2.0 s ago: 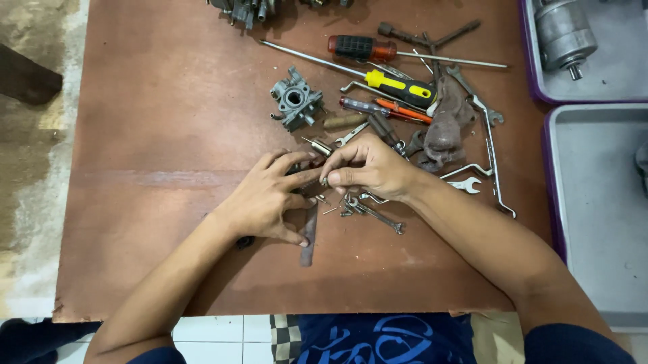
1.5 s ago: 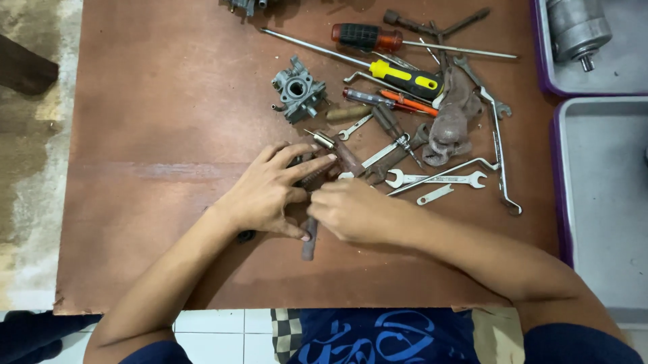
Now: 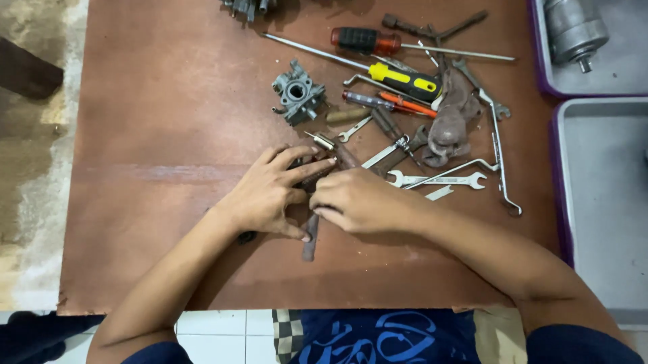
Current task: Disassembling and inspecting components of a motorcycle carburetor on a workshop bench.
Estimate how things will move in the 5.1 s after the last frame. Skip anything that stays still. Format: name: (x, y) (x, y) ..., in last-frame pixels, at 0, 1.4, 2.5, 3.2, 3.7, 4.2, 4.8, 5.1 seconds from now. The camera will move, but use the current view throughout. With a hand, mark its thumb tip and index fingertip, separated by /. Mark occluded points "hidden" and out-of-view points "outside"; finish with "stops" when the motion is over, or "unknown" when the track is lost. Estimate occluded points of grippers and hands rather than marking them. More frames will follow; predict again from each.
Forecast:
short brass carburetor jet: hidden hidden hidden (335, 166) hidden hidden (346, 129) (346, 131)
right hand: (319, 210)/(316, 207) (324, 220)/(318, 219) (323, 217)/(320, 219) (343, 163)/(333, 157) (318, 210)/(314, 213) (316, 216)/(317, 216) (349, 127)/(338, 124) (355, 126)/(342, 122)

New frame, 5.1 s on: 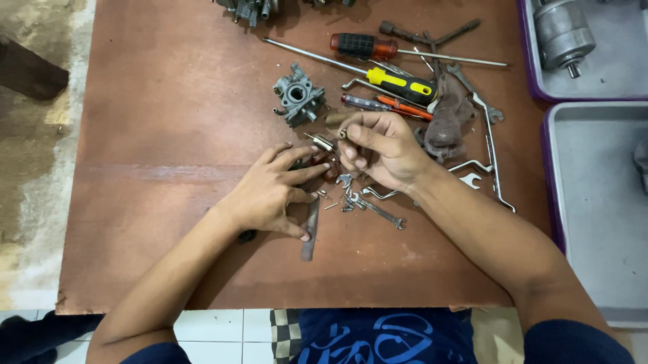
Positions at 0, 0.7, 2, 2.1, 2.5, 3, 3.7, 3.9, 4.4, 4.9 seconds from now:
short brass carburetor jet: (343, 133) (341, 138) hidden hidden (332, 156) (329, 164) (312, 190) (307, 197) stops
left hand: (305, 236)/(312, 198) (305, 236)/(312, 199) (302, 232)/(306, 199) (302, 232)/(305, 199) (304, 235)/(312, 197) (308, 238)/(304, 190) (304, 237)/(301, 181) (303, 242)/(311, 168) (301, 242)/(322, 154) (302, 243)/(320, 159)
right hand: (352, 128)/(339, 125) (350, 136)/(339, 130) (315, 214)/(320, 215) (315, 217)/(317, 217) (338, 162)/(328, 156) (340, 164)/(328, 160) (314, 197)/(315, 197) (328, 189)/(327, 188) (334, 197)/(338, 191) (334, 192)/(331, 191)

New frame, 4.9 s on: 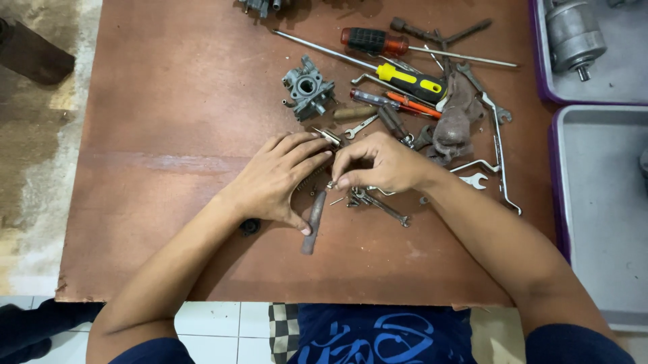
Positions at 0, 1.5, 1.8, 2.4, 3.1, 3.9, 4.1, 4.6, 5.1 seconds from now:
long thin brass jet tube: (330, 186) (325, 176) (320, 170) hidden hidden hidden hidden hidden hidden
left hand: (306, 236)/(327, 152) (325, 183)/(322, 177) (320, 173)/(316, 168) (324, 187)/(325, 156) (304, 221)/(321, 182) (306, 222)/(322, 184) (306, 222)/(320, 185) (308, 223)/(315, 184) (318, 225)/(312, 188)
right hand: (341, 185)/(337, 184) (334, 176)/(331, 178) (332, 182)/(328, 176) (335, 179)/(327, 176) (326, 206)/(332, 202) stops

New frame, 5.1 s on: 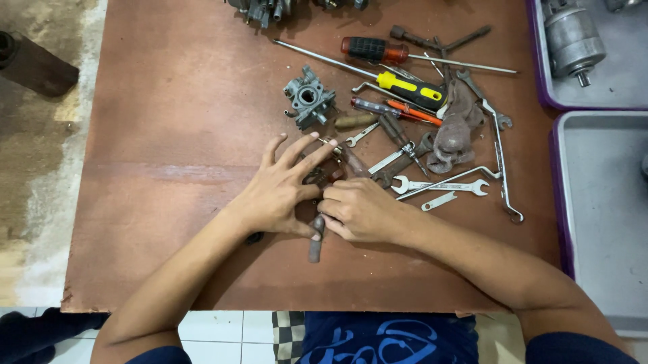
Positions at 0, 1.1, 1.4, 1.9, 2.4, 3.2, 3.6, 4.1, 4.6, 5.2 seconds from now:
left hand: (317, 235)/(310, 197) (304, 236)/(319, 191) stops

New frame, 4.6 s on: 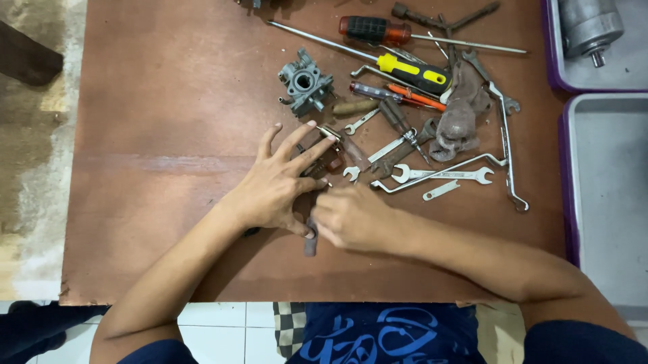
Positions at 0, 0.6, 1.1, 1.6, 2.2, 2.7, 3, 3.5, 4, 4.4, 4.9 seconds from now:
long thin brass jet tube: hidden hidden hidden hidden (351, 156) (347, 164) (339, 183) (328, 211) stops
left hand: (301, 232)/(318, 184) (302, 229)/(318, 183) (301, 229)/(316, 183) (303, 230)/(311, 185) (305, 233)/(320, 183) (305, 234)/(321, 183) (305, 234)/(321, 183) (305, 234)/(315, 175) (304, 239)/(303, 175) (309, 234)/(305, 168) (228, 134)/(252, 112)
right hand: (319, 214)/(330, 215) (322, 209)/(329, 210) (318, 208)/(327, 208) (323, 195)/(331, 193) (361, 150)/(348, 153) (358, 157)/(344, 156) (343, 182)/(340, 180) (342, 185)/(347, 189) (345, 172)/(345, 177) (345, 173)/(352, 173) (358, 156)/(357, 152)

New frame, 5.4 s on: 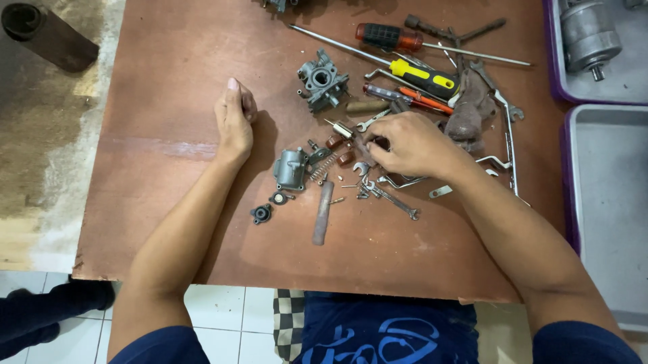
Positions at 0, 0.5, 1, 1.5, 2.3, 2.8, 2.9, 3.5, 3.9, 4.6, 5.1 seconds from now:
grey metal carburetor float bowl: (291, 169) (291, 169) (291, 169) (291, 169) (319, 151) (328, 135) (327, 128) (316, 132) (316, 133) (314, 137) (311, 136)
dark brown-handled screwdriver: (400, 107) (400, 107) (400, 107) (400, 107) (400, 107) (400, 107) (400, 107) (400, 107) (400, 107) (405, 85) (375, 71)
left hand: (228, 82)/(248, 107) (241, 84)/(257, 114) (250, 68)/(256, 109) (244, 67)/(251, 100) (243, 78)/(262, 90) (298, 144)/(297, 109) (300, 149)/(300, 105) (321, 166)/(316, 96) (320, 160)/(311, 110) (321, 159)/(298, 122) (321, 158)/(295, 124)
right hand: (371, 148)/(372, 146) (370, 148)/(372, 147) (364, 158)/(365, 155) (300, 191)/(301, 142) (302, 168)/(312, 129) (320, 156)/(323, 109) (323, 151)/(323, 100) (320, 153)/(317, 102) (323, 153)/(321, 93) (399, 100)/(405, 80) (401, 71)/(404, 39)

